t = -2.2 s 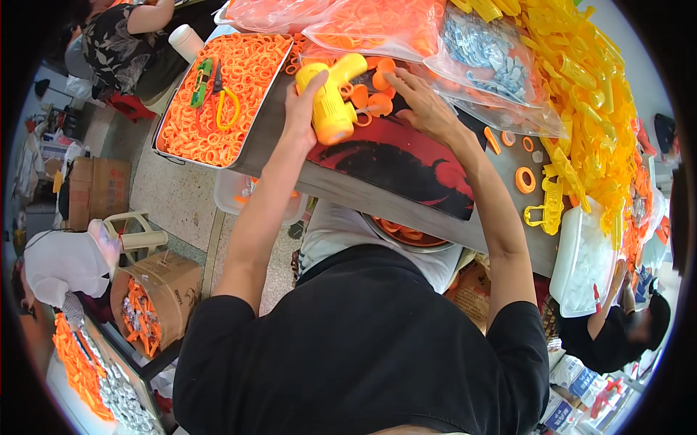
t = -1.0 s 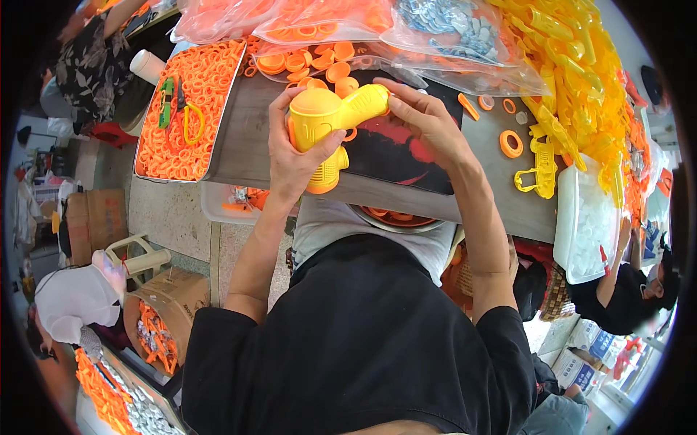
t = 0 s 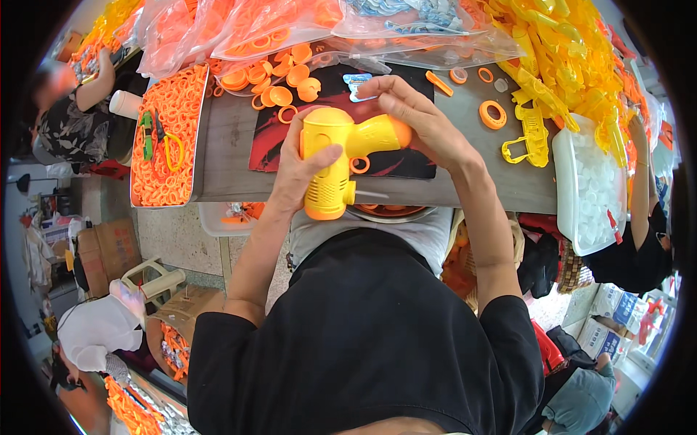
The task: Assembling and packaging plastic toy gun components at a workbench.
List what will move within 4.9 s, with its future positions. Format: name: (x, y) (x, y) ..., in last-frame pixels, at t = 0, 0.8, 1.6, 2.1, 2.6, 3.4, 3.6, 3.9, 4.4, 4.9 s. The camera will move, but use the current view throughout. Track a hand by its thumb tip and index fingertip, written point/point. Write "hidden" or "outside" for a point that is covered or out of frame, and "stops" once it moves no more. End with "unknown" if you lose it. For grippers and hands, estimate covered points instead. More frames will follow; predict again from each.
yellow toy bubble gun: (335, 150) (352, 153) (248, 168) (305, 136) (365, 127) (382, 133) (385, 138) (373, 139) stops
orange end cap: (403, 132) hidden (303, 168) (347, 170) (409, 184) (354, 187) stops
small orange ring: (288, 114) (288, 114) (296, 115) (368, 113) (384, 117) hidden hidden hidden hidden hidden
clear bag of blue stickers: (405, 13) (405, 13) (405, 13) (405, 13) (405, 13) (405, 13) (405, 13) (405, 13) outside outside
clear bag of orange oval loops: (441, 48) (441, 48) (441, 48) (441, 48) (441, 48) (441, 48) (441, 48) (442, 49) (430, 39) (427, 33)
left hand: (342, 148)/(322, 110) (364, 176)/(341, 117) (248, 154)/(230, 131) (324, 130)/(295, 92) (373, 118)/(356, 78) (404, 146)/(400, 89) (399, 155)/(401, 101) (365, 141)/(362, 109) (396, 40)/(398, 33) (411, 48)/(410, 46)
right hand: (381, 91)/(363, 92) (389, 101)/(367, 129) (310, 122)/(311, 117) (375, 125)/(377, 99) (388, 112)/(386, 113) (439, 103)/(405, 95) (428, 99)/(420, 96) (417, 55)/(419, 47) (419, 13)/(413, 6) (427, 32)/(409, 20)

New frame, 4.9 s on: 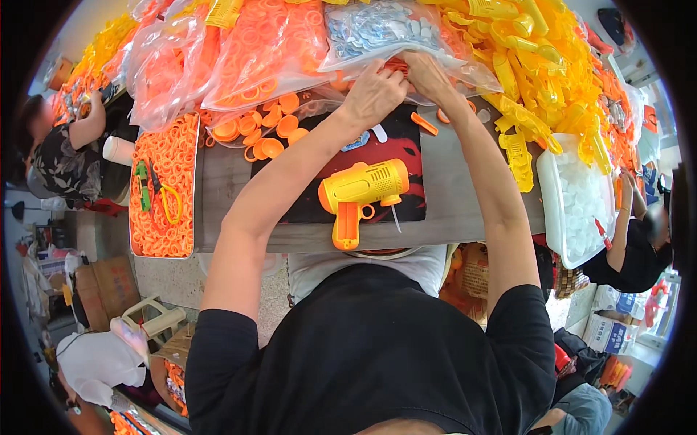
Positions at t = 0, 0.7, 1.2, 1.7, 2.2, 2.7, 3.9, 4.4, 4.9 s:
yellow toy bubble gun: (362, 190) (362, 190) (362, 190) (367, 184) (363, 191) (359, 194) (330, 193) (356, 182) (355, 180)
clear bag of blue stickers: (381, 30) (393, 66) stops
clear bag of orange oval loops: (408, 71) (415, 67) (408, 87) stops
orange oval trim loop: hidden hidden (402, 121) (411, 126) (359, 185) (359, 187) (337, 179) stops
blue logo sticker: hidden hidden hidden hidden hidden hidden (374, 131) (401, 136) (383, 159)
left hand: (395, 89)/(393, 86) (371, 89)/(376, 83) (364, 100)/(374, 88) (356, 202)/(351, 160) (360, 201)/(354, 165) (357, 187)/(352, 167) (313, 194)/(312, 176) (394, 137)/(400, 115) (335, 184)/(333, 167)
right hand: (408, 69)/(391, 57) (418, 94)/(407, 83) (412, 109)/(407, 102) (419, 128)/(417, 118) (371, 173)/(367, 167) (373, 175)/(369, 168) (377, 120)/(380, 117) (415, 130)/(413, 136) (399, 158)/(407, 160)

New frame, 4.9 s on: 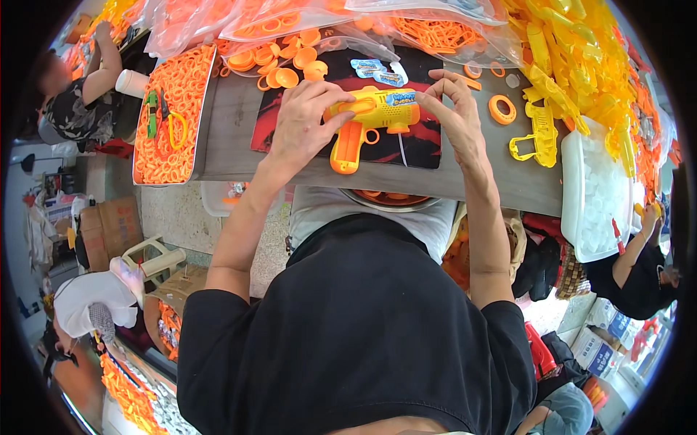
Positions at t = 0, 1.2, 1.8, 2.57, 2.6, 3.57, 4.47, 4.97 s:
yellow toy bubble gun: (368, 114) (352, 115) (361, 117) (361, 116) (362, 113) (355, 115) stops
orange end cap: (344, 169) (344, 169) (344, 169) (343, 173) (338, 172) (387, 162) stops
orange oval trim loop: (357, 107) (357, 107) (357, 107) (363, 111) (372, 109) hidden hidden hidden
blue logo sticker: (401, 98) (357, 110) (360, 111) (364, 111) (373, 110) hidden hidden hidden
orange oval trim loop: hidden hidden hidden hidden hidden (410, 82) (354, 108) (351, 110)
left hand: (347, 117)/(347, 99) (352, 120)/(354, 101) (354, 123)/(355, 107) (335, 123)/(337, 93) (330, 125)/(328, 86) (341, 91)/(347, 83) (357, 102)/(354, 92) (360, 115)/(353, 98)
right hand: (418, 99)/(426, 103) (376, 123)/(356, 107) (370, 105)/(374, 91) (371, 139)/(366, 85) (371, 137)/(367, 84) (418, 71)/(411, 70) (374, 117)/(365, 98) (403, 74)/(393, 64)

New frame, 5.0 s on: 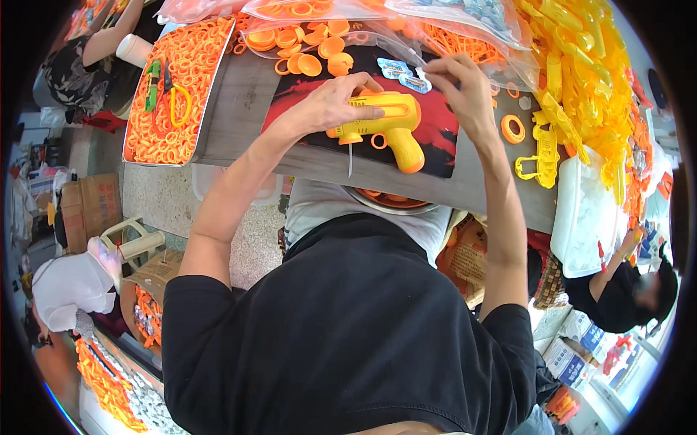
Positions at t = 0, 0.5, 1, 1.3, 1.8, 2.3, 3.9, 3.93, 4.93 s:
yellow toy bubble gun: (379, 116) (373, 120) (373, 120) (373, 120) (378, 118) (376, 118) (377, 125) (380, 126) (459, 260)
blue logo sticker: (414, 83) (419, 75) (426, 73) (420, 72) (429, 104) (393, 110) (374, 114) (376, 115) hidden
small blue sticker: hidden hidden (437, 83) (439, 98) stops
left hand: (383, 116)/(374, 97) (392, 94)/(379, 76) (421, 83)/(419, 82) (413, 82)/(406, 82) (376, 118)/(373, 99) (368, 120)/(370, 102) (362, 122)/(361, 107) (365, 122)/(364, 107) (398, 151)/(407, 141)
right hand: (429, 82)/(421, 70) (422, 64)/(423, 64) (447, 80)/(440, 82) (444, 75)/(437, 75) (444, 104)/(443, 110) (410, 111)/(417, 114) (388, 111)/(384, 96) (392, 112)/(387, 98) (473, 266)/(486, 263)

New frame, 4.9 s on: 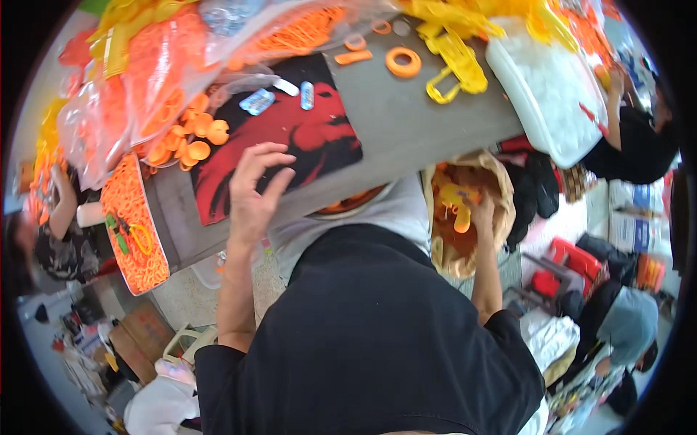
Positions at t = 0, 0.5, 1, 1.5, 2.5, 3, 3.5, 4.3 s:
yellow toy gun shell half: hidden hidden hidden hidden hidden outside outside (264, 127)
left hand: (287, 174)/(286, 161) (292, 186)/(289, 175) (210, 128)/(205, 120) (123, 18)/(119, 6) outside outside outside (281, 161)/(258, 136)
right hand: (470, 199)/(482, 188) (422, 87)/(427, 69) (410, 87)/(410, 71) (408, 88)/(405, 75) (400, 89)/(398, 76) (393, 92)/(393, 70) (396, 83)/(403, 74) (311, 93)/(300, 87)

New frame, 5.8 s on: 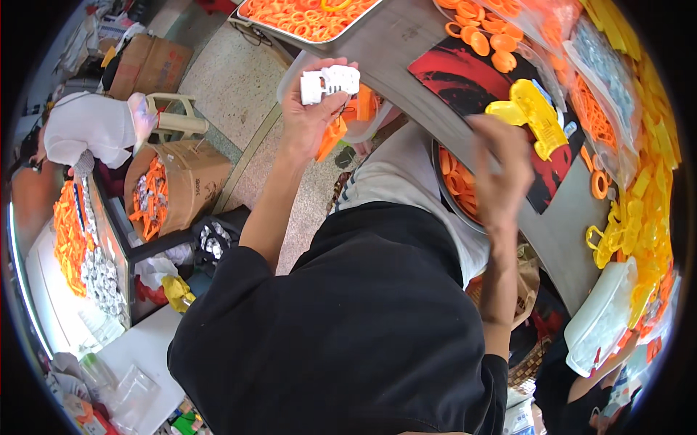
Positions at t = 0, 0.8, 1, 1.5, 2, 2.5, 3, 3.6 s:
yellow toy gun shell half: (531, 114) (531, 114) (531, 114) (526, 123) (535, 121) (545, 127) (534, 118) (535, 122)
white motor unit wired to orange battery holder: (330, 85) (518, 157) (556, 183) (594, 224) (543, 181) (543, 179) (523, 159) (514, 156)
left hand: (350, 94)/(339, 61) (532, 105)/(559, 80) (594, 164)/(608, 158) (517, 101)/(524, 82) (529, 114)/(542, 104) (538, 117)/(552, 108) (524, 116)/(534, 102) (534, 128)/(532, 118)
right hand: (487, 140)/(486, 124) (541, 147)/(537, 138) (579, 171)/(565, 148) (607, 180)/(600, 177) (547, 146)/(548, 146) (547, 144)/(551, 149) (530, 129)/(535, 137) (575, 213)/(584, 202)

